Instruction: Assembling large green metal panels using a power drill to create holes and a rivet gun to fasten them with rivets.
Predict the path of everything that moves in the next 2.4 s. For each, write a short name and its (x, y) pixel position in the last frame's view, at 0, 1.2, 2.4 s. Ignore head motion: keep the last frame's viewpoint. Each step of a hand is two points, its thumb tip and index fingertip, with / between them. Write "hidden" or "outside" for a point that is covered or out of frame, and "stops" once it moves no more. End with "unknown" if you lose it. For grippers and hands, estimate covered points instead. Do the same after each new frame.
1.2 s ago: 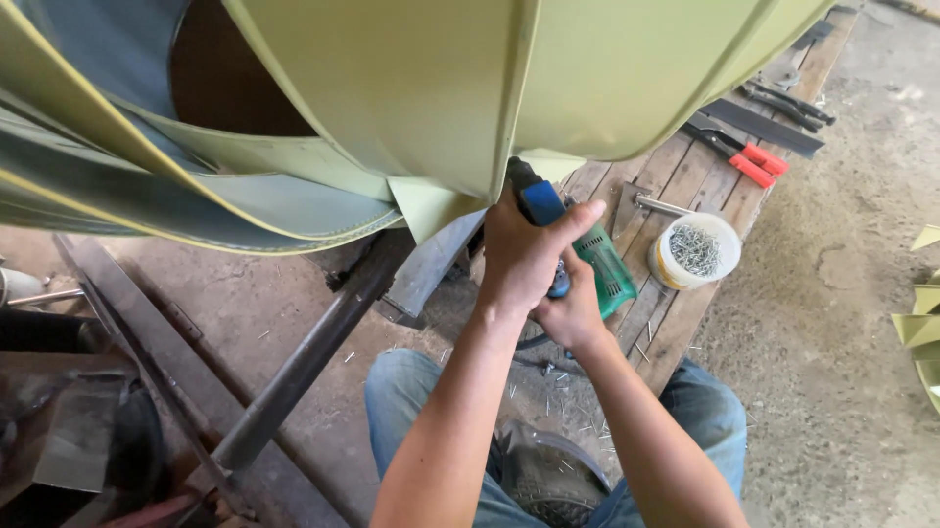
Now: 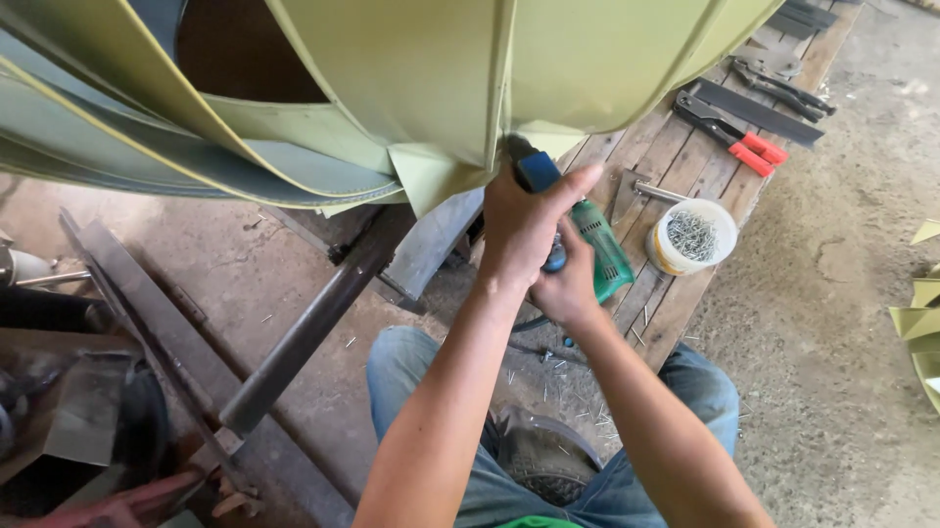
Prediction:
blue rivet gun: (539, 183) (581, 356) (565, 367)
small silver rivet: hidden (725, 237) (621, 364)
left hand: (592, 170)/(566, 186) (595, 368)/(571, 349) (559, 383)/(537, 373)
right hand: (510, 256)/(530, 214) (731, 238)/(734, 241) (632, 374)/(625, 361)

